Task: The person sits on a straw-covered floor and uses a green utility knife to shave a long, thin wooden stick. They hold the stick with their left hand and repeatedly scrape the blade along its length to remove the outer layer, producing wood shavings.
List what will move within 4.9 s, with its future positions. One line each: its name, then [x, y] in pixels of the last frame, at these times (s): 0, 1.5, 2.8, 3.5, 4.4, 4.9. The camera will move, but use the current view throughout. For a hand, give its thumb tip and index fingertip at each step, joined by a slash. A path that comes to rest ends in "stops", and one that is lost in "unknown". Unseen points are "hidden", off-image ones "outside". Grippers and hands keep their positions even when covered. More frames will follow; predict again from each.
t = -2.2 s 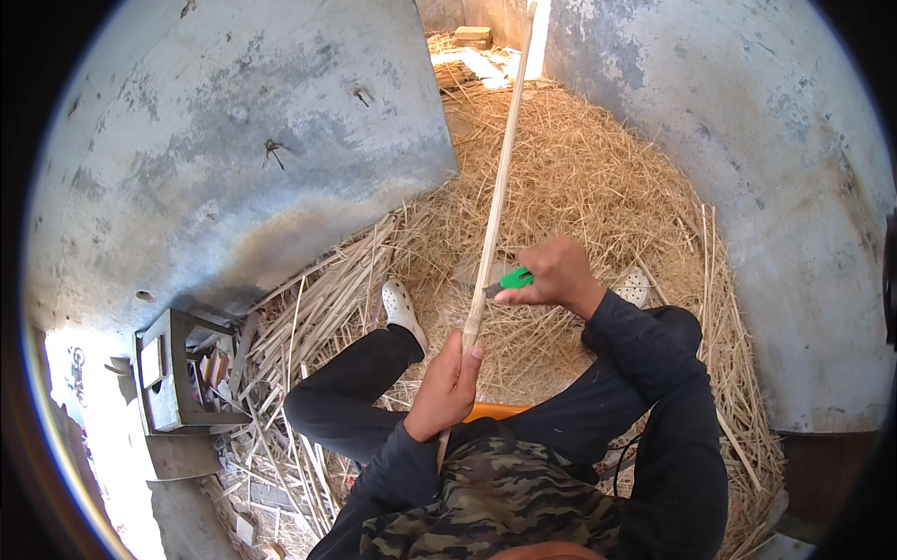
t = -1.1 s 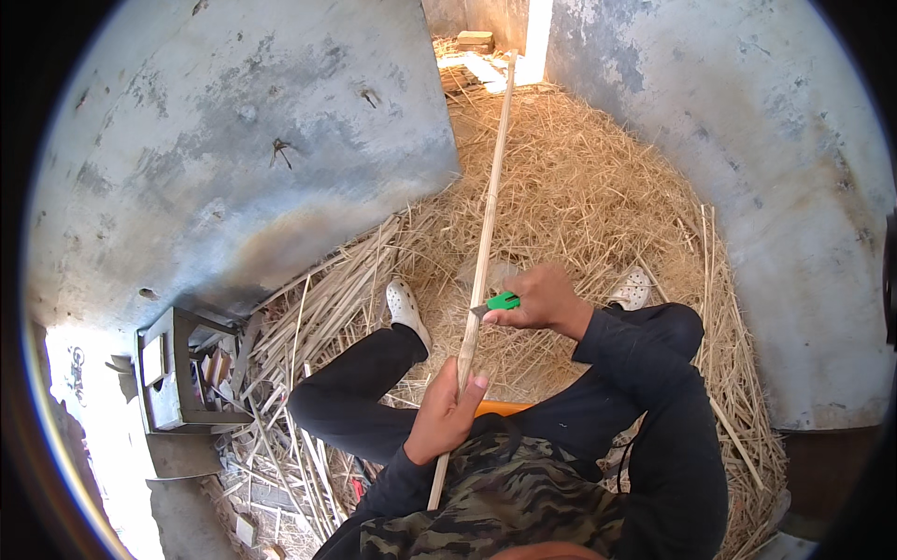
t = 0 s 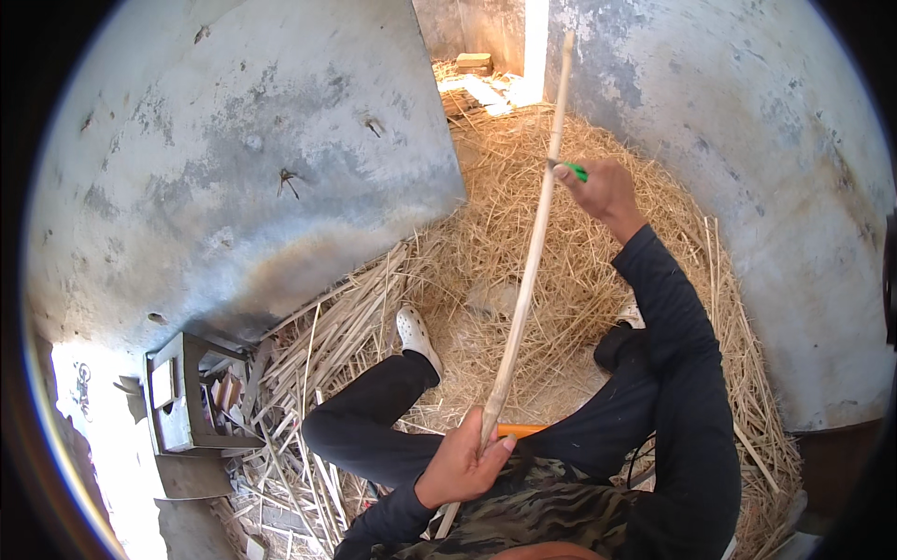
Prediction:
long thin wooden stick: [526, 294] [507, 305] [593, 325] [516, 304] [501, 304] [530, 316]
green utility knife: [573, 169] [540, 249] hidden [550, 260] [514, 320] [573, 212]
left hand: [515, 438]/[494, 433] [519, 401]/[489, 398] [517, 499]/[496, 492] [506, 387]/[501, 361] [485, 416]/[478, 383] [493, 435]/[487, 400]
right hand: [550, 176]/[581, 193] [513, 274]/[553, 273] [671, 157]/[680, 192] [532, 284]/[566, 279] [506, 328]/[522, 308] [549, 227]/[578, 239]

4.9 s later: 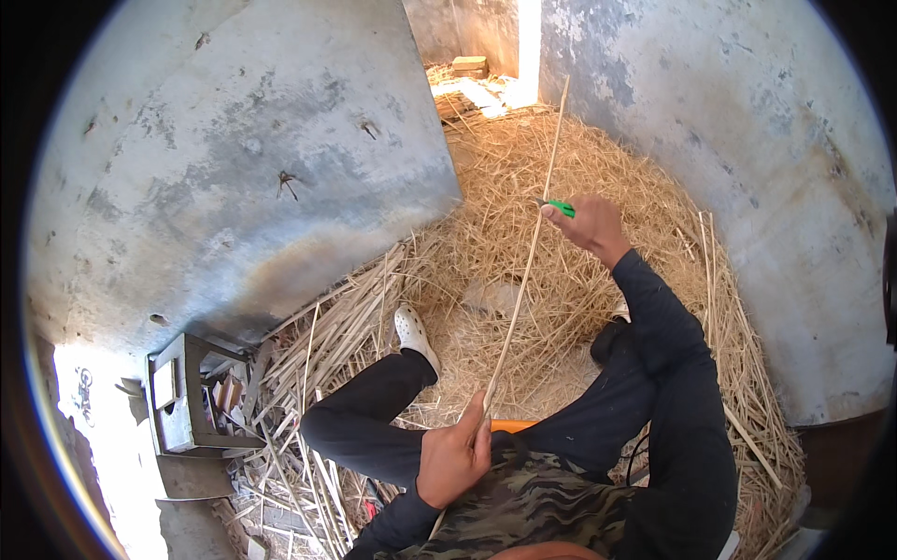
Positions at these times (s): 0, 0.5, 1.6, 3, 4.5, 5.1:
long thin wooden stick: [517, 308] [537, 325] [561, 287] [478, 291] [480, 296] [485, 279]
green utility knife: [559, 207] [598, 186] hidden [502, 316] [496, 321] [514, 231]
left hand: [483, 427]/[477, 392] [477, 471]/[474, 437] [452, 433]/[453, 403] [482, 347]/[488, 331] [480, 377]/[483, 346] [484, 382]/[490, 351]
right hand: [536, 223]/[566, 234] [583, 181]/[612, 206] [635, 172]/[640, 196] [492, 325]/[529, 309] [484, 332]/[506, 311] [498, 240]/[537, 230]

